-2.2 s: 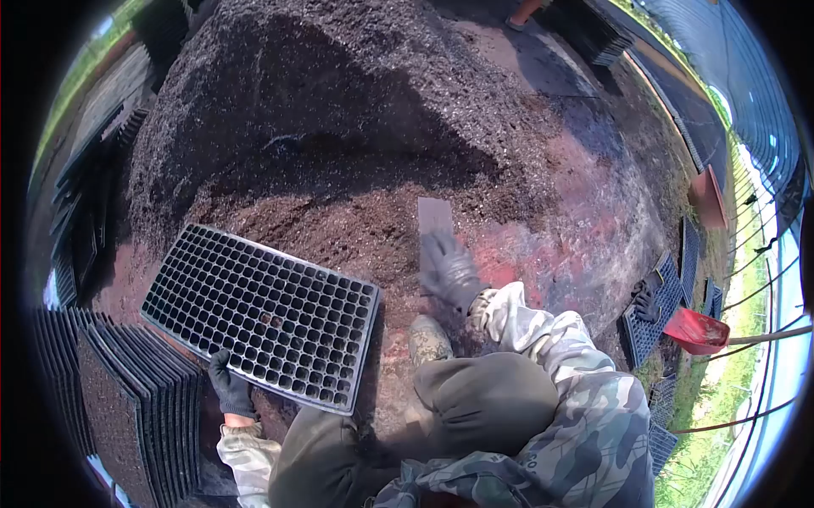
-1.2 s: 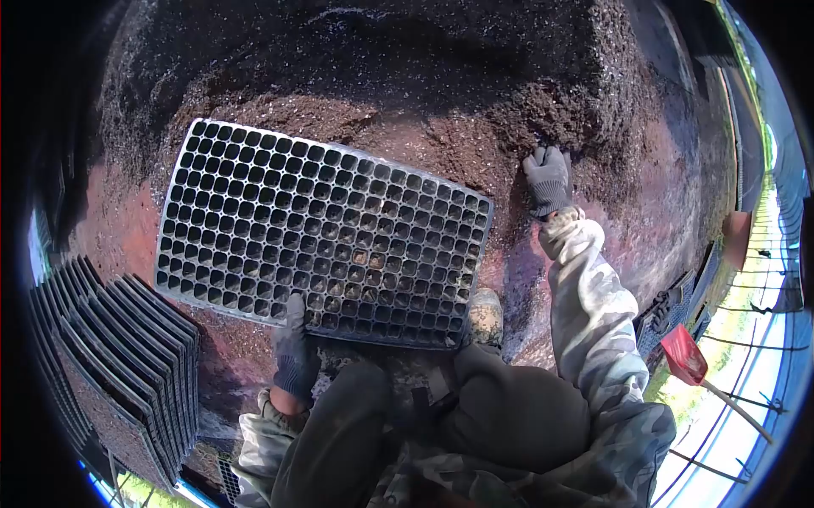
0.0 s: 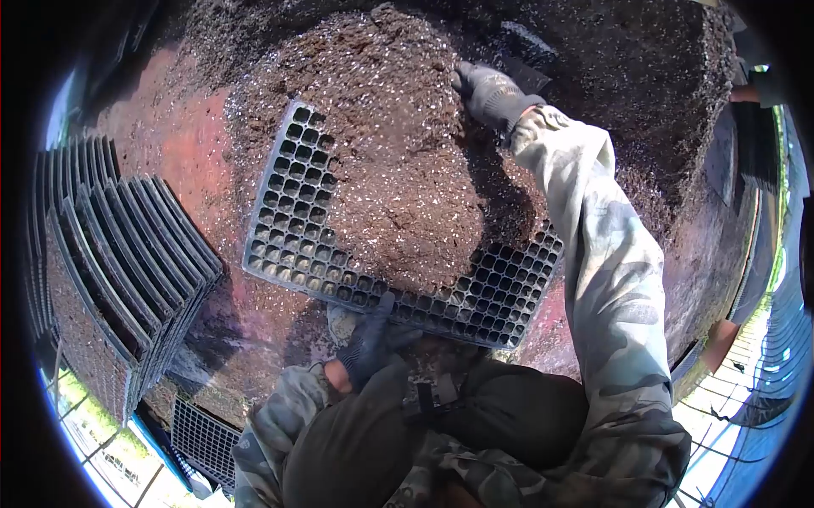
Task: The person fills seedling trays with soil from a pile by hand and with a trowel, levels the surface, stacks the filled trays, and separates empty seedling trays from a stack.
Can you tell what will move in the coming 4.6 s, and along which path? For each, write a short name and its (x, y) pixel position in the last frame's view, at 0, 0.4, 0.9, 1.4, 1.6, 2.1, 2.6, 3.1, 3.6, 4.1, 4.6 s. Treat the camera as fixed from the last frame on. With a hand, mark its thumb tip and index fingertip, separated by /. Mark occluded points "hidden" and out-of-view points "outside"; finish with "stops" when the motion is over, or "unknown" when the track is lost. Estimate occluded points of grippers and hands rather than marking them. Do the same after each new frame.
black seedling tray: (401, 229) (408, 233) (406, 236) (420, 226) stops
flat metal trowel: (509, 74) (537, 167) (556, 148) (581, 218) (591, 252) (583, 270) stops
left hand: (388, 304)/(402, 300) (390, 303)/(408, 304) (382, 316)/(386, 306) (389, 304)/(361, 266) (477, 277)/(476, 223) (452, 262)/(475, 228) (444, 191)/(428, 133) (341, 229)/(339, 194) (387, 208)/(397, 174) (341, 260)/(333, 231) (439, 278)/(449, 256)
right hand: (455, 76)/(455, 76) (544, 219)/(542, 192) (532, 178)/(531, 164) (567, 262)/(580, 242) (582, 271)/(592, 263) (549, 270)/(554, 260) (506, 201)/(534, 162) (535, 248)/(549, 220) (426, 246)/(427, 201) (542, 254)/(559, 232) (448, 302)/(457, 264)

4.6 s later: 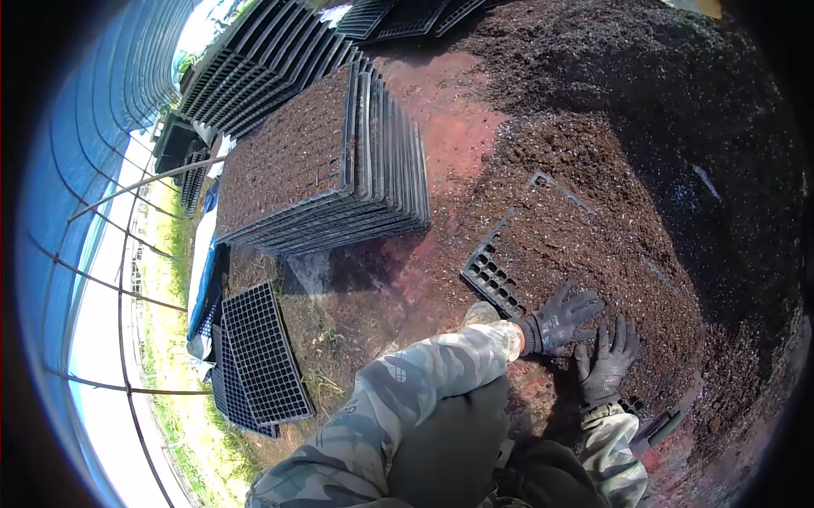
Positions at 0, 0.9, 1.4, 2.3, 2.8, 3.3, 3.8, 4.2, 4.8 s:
flat metal trowel: (664, 425) (664, 425) (664, 425) (664, 425) (675, 412) (671, 428) (615, 330) (578, 345) (608, 347)
left hand: (582, 336)/(603, 317) (577, 362)/(586, 338) (508, 268)/(512, 249) (551, 287)/(554, 257) (597, 384)/(622, 374) (582, 209)/(579, 178) (475, 278)/(476, 268) (523, 331)/(542, 315) (556, 235)/(556, 206)
right hand: (584, 349)/(608, 320) (578, 368)/(593, 347) (612, 388)/(634, 372) (595, 389)/(616, 369) (667, 416)/(693, 419) (687, 440)/(685, 434) (626, 350)/(620, 335) (577, 341)/(572, 333) (606, 344)/(597, 332)

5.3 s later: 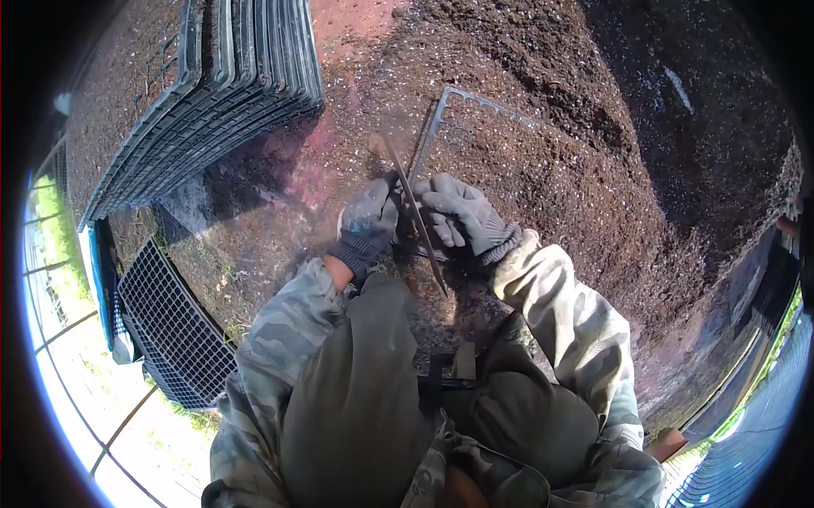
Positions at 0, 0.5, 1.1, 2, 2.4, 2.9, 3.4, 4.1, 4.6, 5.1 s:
flat metal trowel: (415, 216) (652, 259) (580, 260) (625, 230) (500, 144) (508, 262) (612, 320) (639, 333) stops
left hand: (393, 199)/(393, 175) (411, 213)/(408, 184) (411, 209)/(409, 184) (411, 210)/(410, 183) (403, 202)/(390, 172) (371, 187)/(374, 161) (404, 205)/(400, 173) (360, 206)/(351, 177) (349, 203)/(344, 180) (440, 143)/(446, 108)
right hand: (434, 196)/(430, 198) (668, 254)/(661, 251) (562, 235)/(557, 234) (606, 236)/(622, 229) (489, 163)/(492, 136) (501, 252)/(500, 244) (623, 329)/(624, 320) (461, 149)/(477, 106) (624, 202)/(638, 194) (601, 281)/(600, 275)

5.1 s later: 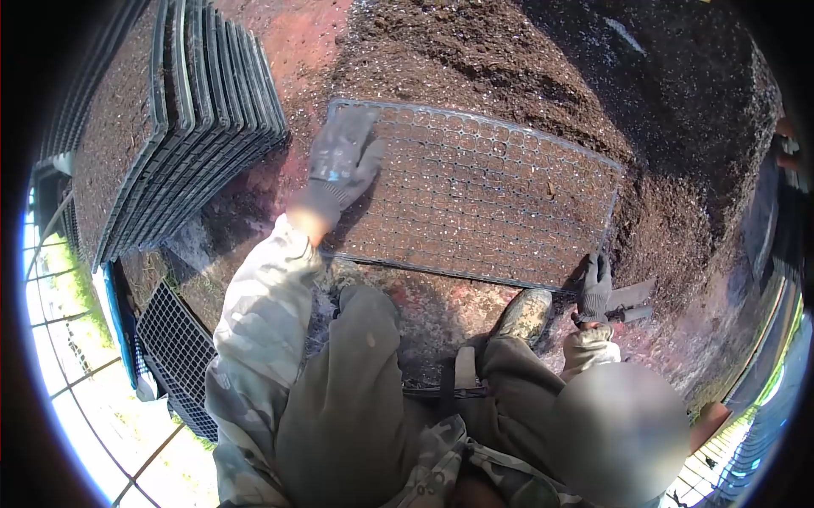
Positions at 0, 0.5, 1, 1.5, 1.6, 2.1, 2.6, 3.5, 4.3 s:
black seedling tray: (471, 193) (471, 193) (481, 199) (462, 187) (452, 181) (509, 110) (81, 111) (126, 134) (133, 121)
nested empty seedling trays: (175, 353) (175, 353) (175, 353) (175, 353) (175, 353) (175, 353) (175, 353) (175, 353) (173, 370)
left hand: (379, 144)/(378, 111) (514, 149)/(514, 120) (358, 105)/(356, 81) (331, 232)/(320, 235) (319, 232)/(312, 228) (217, 205)/(220, 187) (52, 315)/(48, 297) (80, 270)/(79, 263) (191, 396)/(191, 412)
right hand: (593, 254)/(593, 249) (581, 182)/(592, 161) (623, 179)/(621, 159) (595, 271)/(590, 271) (601, 275)/(598, 265) (710, 279)/(728, 252) unknown

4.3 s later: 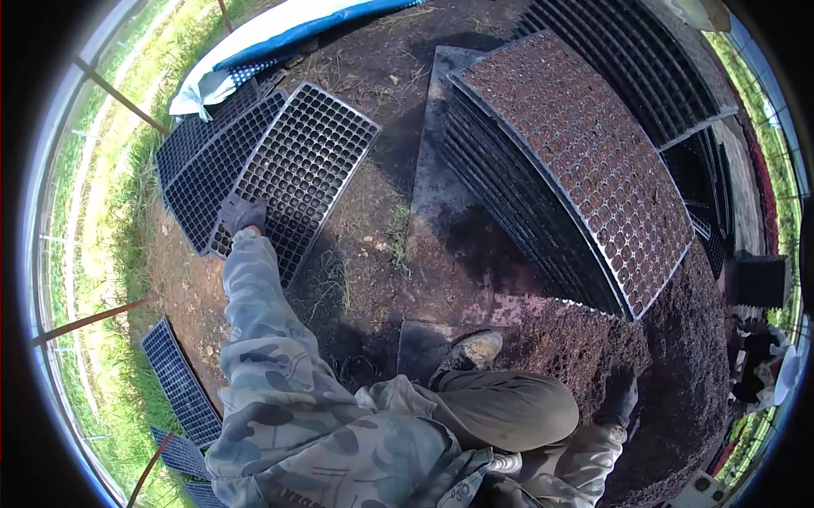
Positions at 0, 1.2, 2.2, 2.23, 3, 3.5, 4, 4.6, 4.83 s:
nested empty seedling trays: (299, 178) (312, 195) (367, 217) (367, 217) (367, 217) (382, 215) (364, 233) (689, 489) (627, 438)
left hand: (261, 201)/(232, 197) (271, 246)/(266, 245) (279, 205)/(279, 199) (279, 201)/(279, 194) (291, 194)/(298, 191) (336, 208)/(345, 196) (310, 285)/(315, 242) unknown
right hand: (633, 374)/(631, 364) (620, 388)/(616, 380) (556, 211)/(584, 164) (556, 209)/(583, 162) (557, 206)/(585, 162) (564, 216)/(602, 176) (615, 379)/(656, 354) (641, 505)/(648, 493) (608, 491)/(617, 478)

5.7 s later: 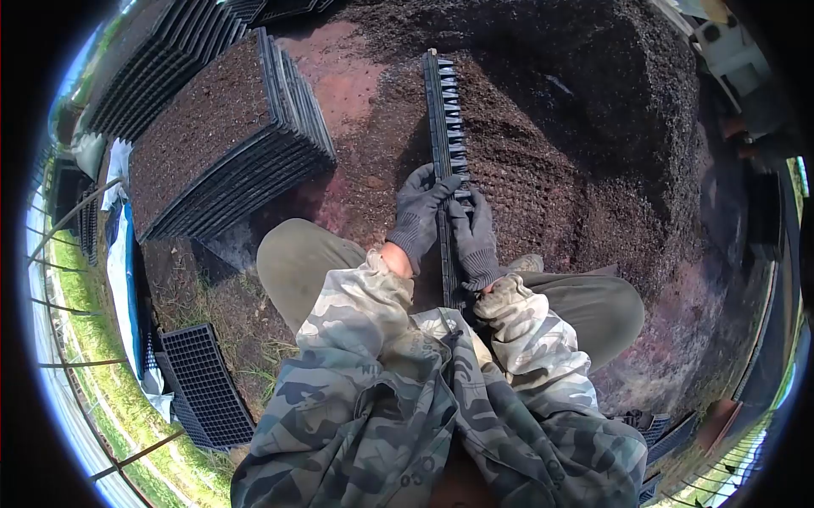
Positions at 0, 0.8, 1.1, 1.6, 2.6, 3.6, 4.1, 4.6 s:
nested empty seedling trays: (448, 171) (450, 176) (442, 152) (418, 161) (418, 165) (400, 157) (398, 165) (389, 167)
left hand: (456, 179)/(444, 166) (452, 183)/(450, 171) (445, 166)/(440, 152) (409, 155)/(412, 146) (403, 157)/(405, 144) (381, 151)/(386, 145) (386, 153)/(388, 148) (372, 157)/(376, 149)
right hand: (454, 205)/(476, 190) (443, 211)/(474, 180) (428, 216)/(455, 166) (410, 182)/(420, 158) (413, 163)/(414, 171) (392, 164)/(397, 160) (396, 158)/(398, 160) (381, 159)/(384, 163)

